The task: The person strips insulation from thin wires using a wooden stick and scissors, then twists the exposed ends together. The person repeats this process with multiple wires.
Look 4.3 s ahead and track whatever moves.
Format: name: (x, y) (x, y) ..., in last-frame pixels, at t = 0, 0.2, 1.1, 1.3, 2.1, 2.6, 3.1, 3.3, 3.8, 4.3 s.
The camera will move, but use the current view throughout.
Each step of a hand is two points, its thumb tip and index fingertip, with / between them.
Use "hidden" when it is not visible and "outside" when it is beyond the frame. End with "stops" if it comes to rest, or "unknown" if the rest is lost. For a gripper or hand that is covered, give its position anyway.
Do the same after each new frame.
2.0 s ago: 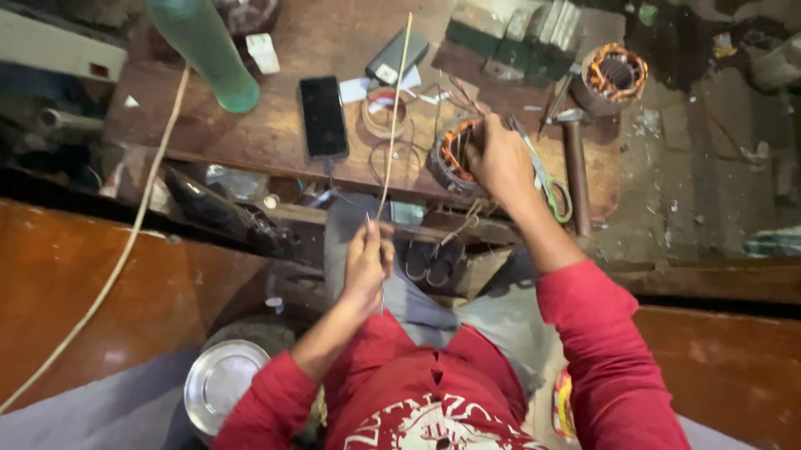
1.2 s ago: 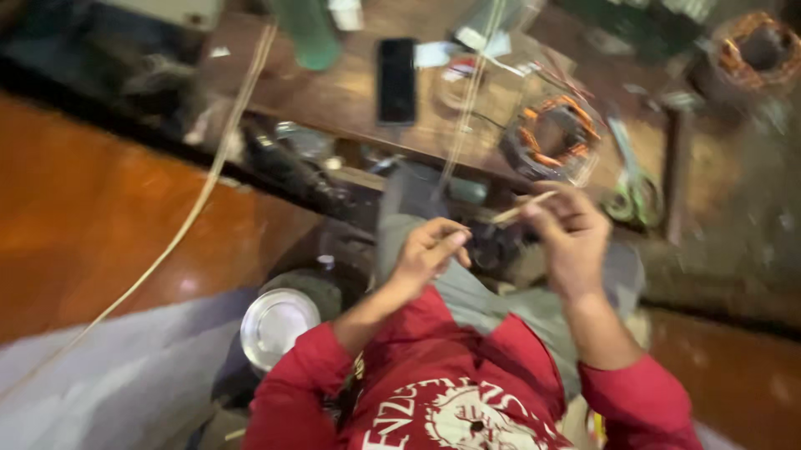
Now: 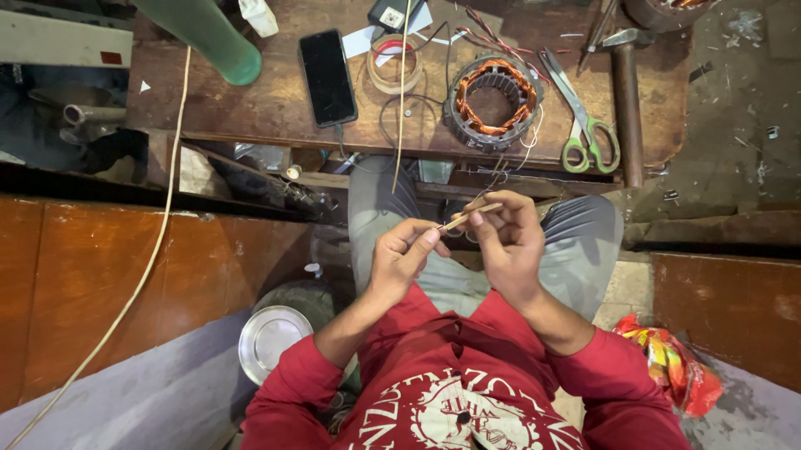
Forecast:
thin wooden stick: (472, 215) (474, 214) (466, 212) (458, 219) (468, 216) (454, 220) (462, 219) (462, 221) stops
left hand: (433, 234)/(442, 231) (432, 234)/(442, 231) (430, 235)/(439, 230) (428, 233)/(434, 226) (430, 233)/(435, 233) (430, 233)/(433, 222) (427, 240)/(436, 245) (428, 239)/(434, 244) (437, 247)/(436, 251) (434, 246)/(436, 252)
right hand: (477, 218)/(491, 198) (478, 215)/(491, 195) (474, 210)/(481, 191) (464, 225)/(473, 202) (480, 212)/(483, 202) (462, 225)/(458, 196) (464, 222)/(458, 206) (459, 222)/(456, 218) (450, 231)/(450, 230) (450, 230)/(452, 229)

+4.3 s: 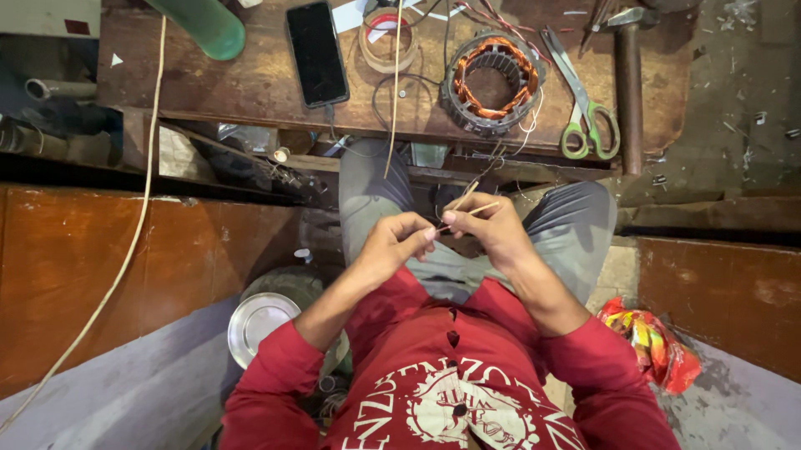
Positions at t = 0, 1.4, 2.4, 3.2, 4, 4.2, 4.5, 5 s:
thin wooden stick: (466, 210) (461, 214) (461, 216) (456, 213) (440, 219) (441, 231) hidden hidden
thin red and white twisted wire: (437, 230) (431, 224) hidden (426, 230) (436, 266) (440, 267) (409, 259) (384, 241)
left hand: (431, 233)/(434, 239) (430, 230)/(436, 231) (433, 232)/(437, 232) (428, 234)/(418, 201) (435, 213)/(444, 203) (438, 207)/(451, 208) (410, 191)/(425, 192) (396, 195)/(403, 190)
right hand: (448, 216)/(450, 215) (442, 216)/(437, 212) (438, 217)/(437, 214) (445, 219)/(441, 215) (434, 237)/(437, 247) (433, 240)/(434, 251) (462, 237)/(460, 234) (564, 157)/(599, 116)

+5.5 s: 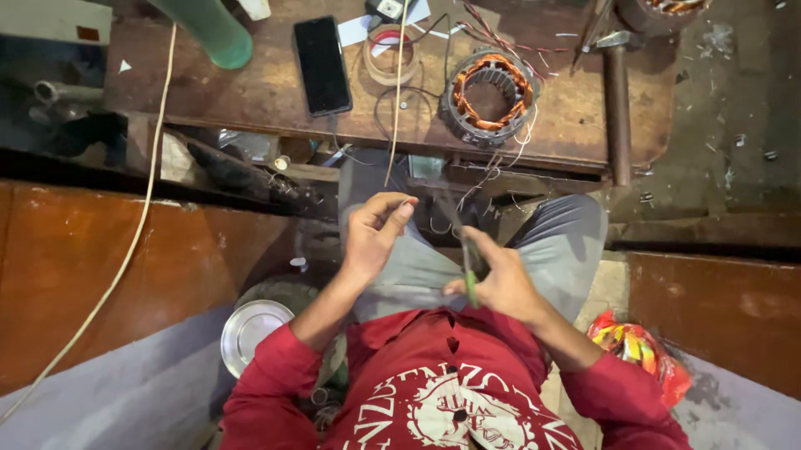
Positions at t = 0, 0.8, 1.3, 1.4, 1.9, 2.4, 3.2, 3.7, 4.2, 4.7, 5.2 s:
green-handled scissors: (464, 252) (437, 241) (443, 238) (444, 239) (446, 242) (448, 235) (486, 224) (455, 243) (448, 241) stops
thin red and white twisted wire: (411, 202) (408, 209) (409, 212) (411, 211) (409, 217) (415, 214) (420, 280) (412, 218) (417, 212) (417, 213) (411, 219)
left hand: (410, 209)/(413, 202) (407, 215)/(411, 209) (412, 218)/(415, 211) (414, 219)/(416, 212) (405, 221)/(414, 219) (410, 221)/(416, 220) (420, 233)/(428, 229) (412, 220)/(411, 206) (410, 219)/(412, 214) (416, 219)/(417, 220) (405, 221)/(409, 214)
right hand: (447, 292)/(464, 231) (425, 285)/(439, 225) (426, 268)/(445, 220) (425, 267)/(445, 221) (428, 280)/(443, 225) (429, 254)/(449, 220) (487, 278)/(453, 232) (430, 290)/(452, 231) (426, 285)/(443, 229) (429, 264)/(449, 222) (428, 276)/(445, 226)

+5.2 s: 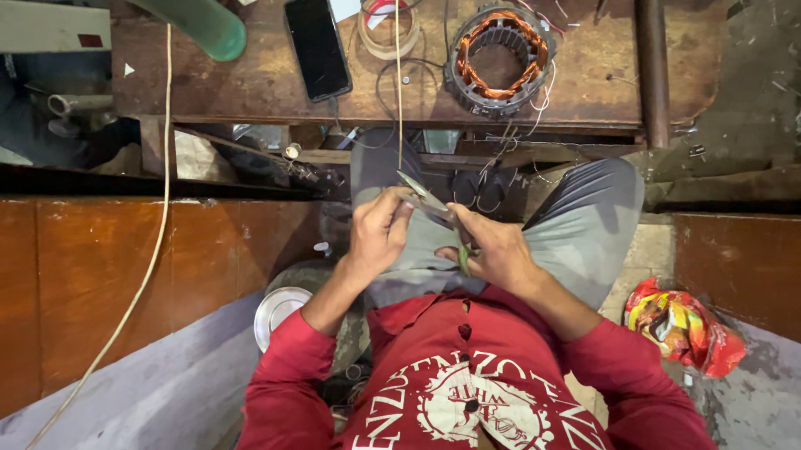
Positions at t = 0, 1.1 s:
green-handled scissors: (453, 220) (544, 168)
right hand: (439, 256)/(452, 202) (496, 189)/(528, 147)

